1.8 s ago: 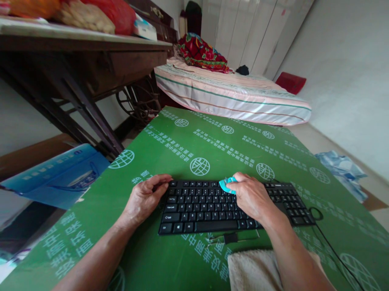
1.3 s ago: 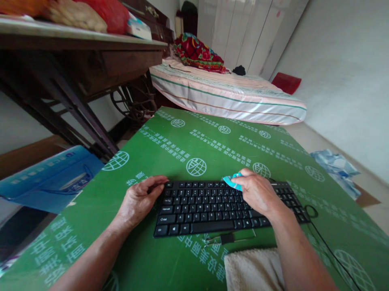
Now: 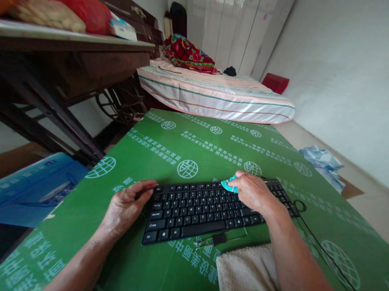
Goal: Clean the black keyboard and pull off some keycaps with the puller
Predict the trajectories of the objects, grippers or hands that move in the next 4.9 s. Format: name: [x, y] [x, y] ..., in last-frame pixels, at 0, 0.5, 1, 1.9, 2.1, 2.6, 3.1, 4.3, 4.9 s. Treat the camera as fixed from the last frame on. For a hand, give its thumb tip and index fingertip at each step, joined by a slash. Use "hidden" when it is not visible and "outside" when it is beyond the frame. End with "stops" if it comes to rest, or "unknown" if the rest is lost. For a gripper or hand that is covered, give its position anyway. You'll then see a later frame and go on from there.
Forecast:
teal cleaning gel: [230, 184] [230, 184] [236, 183] [240, 178] [245, 179] [239, 182] [251, 178] [251, 180] [256, 178]
right hand: [243, 189]/[234, 195] [244, 187]/[235, 194] [249, 186]/[234, 188] [250, 185]/[236, 180] [255, 186]/[240, 180] [251, 190]/[237, 185] [261, 184]/[246, 178] [262, 187]/[248, 184] [267, 185]/[253, 180]

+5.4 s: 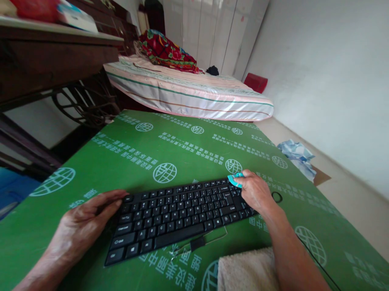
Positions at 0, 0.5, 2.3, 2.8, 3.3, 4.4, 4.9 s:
teal cleaning gel: [235, 179] [244, 176] [258, 175] [263, 176] [234, 180] [133, 214] [135, 214]
right hand: [245, 186]/[233, 184] [254, 182]/[241, 177] [265, 180]/[255, 176] [270, 179]/[261, 173] [242, 183]/[230, 178] [130, 227]/[128, 221] [134, 227]/[130, 221]

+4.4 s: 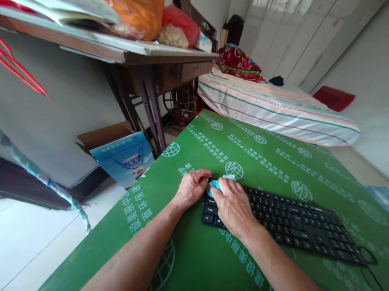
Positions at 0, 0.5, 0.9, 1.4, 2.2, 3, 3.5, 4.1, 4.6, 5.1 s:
teal cleaning gel: [218, 185] [219, 186] [229, 188] [236, 204] [233, 191] [221, 192] [221, 193] [220, 193] [228, 194] [225, 196]
left hand: [207, 179]/[214, 177] [208, 180]/[214, 177] [217, 180]/[215, 175] [230, 197]/[229, 193] [207, 178]/[211, 178] [209, 183]/[213, 181] stops
right hand: [217, 194]/[211, 189] [220, 195]/[213, 189] [238, 191]/[227, 172] [232, 190]/[232, 184] [240, 192]/[229, 185] [228, 196]/[219, 196] [228, 196]/[219, 197] [227, 195]/[219, 197] [237, 197]/[225, 189] [233, 200]/[224, 198]

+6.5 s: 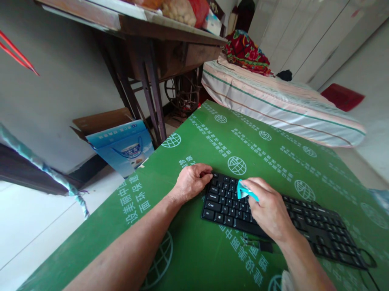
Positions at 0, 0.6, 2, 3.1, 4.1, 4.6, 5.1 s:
teal cleaning gel: [244, 191] [235, 195] [242, 195] [258, 195] [259, 196] [256, 202] [254, 200]
right hand: [254, 194]/[238, 184] [243, 197]/[229, 197] [249, 197]/[236, 199] [266, 196]/[249, 192] [267, 197]/[249, 193] [266, 203]/[250, 204] [265, 201]/[249, 203]

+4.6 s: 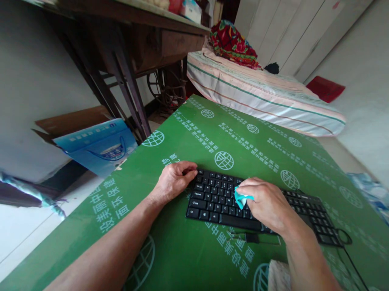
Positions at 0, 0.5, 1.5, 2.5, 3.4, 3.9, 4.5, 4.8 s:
teal cleaning gel: [241, 197] [239, 196] [245, 197] [256, 197] [252, 200] [253, 199] [259, 200] [257, 200]
right hand: [251, 198]/[236, 200] [250, 196]/[235, 199] [254, 199]/[239, 196] [265, 199]/[250, 191] [260, 201]/[245, 196] [263, 200]/[248, 195] [269, 202]/[252, 195] [267, 201]/[251, 196]

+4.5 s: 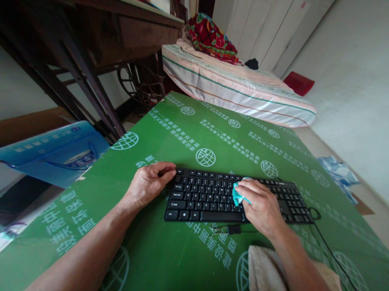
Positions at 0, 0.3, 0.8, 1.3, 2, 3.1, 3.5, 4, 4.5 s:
teal cleaning gel: [239, 195] [238, 195] [238, 195] [253, 193] [243, 195] [250, 195] [249, 193] [263, 190] [256, 194]
right hand: [248, 195]/[233, 191] [246, 195]/[232, 192] [246, 195]/[232, 193] [261, 194]/[246, 187] [252, 195]/[238, 191] [260, 195]/[244, 191] [259, 195]/[244, 191] [272, 193]/[257, 184] [265, 195]/[248, 190]

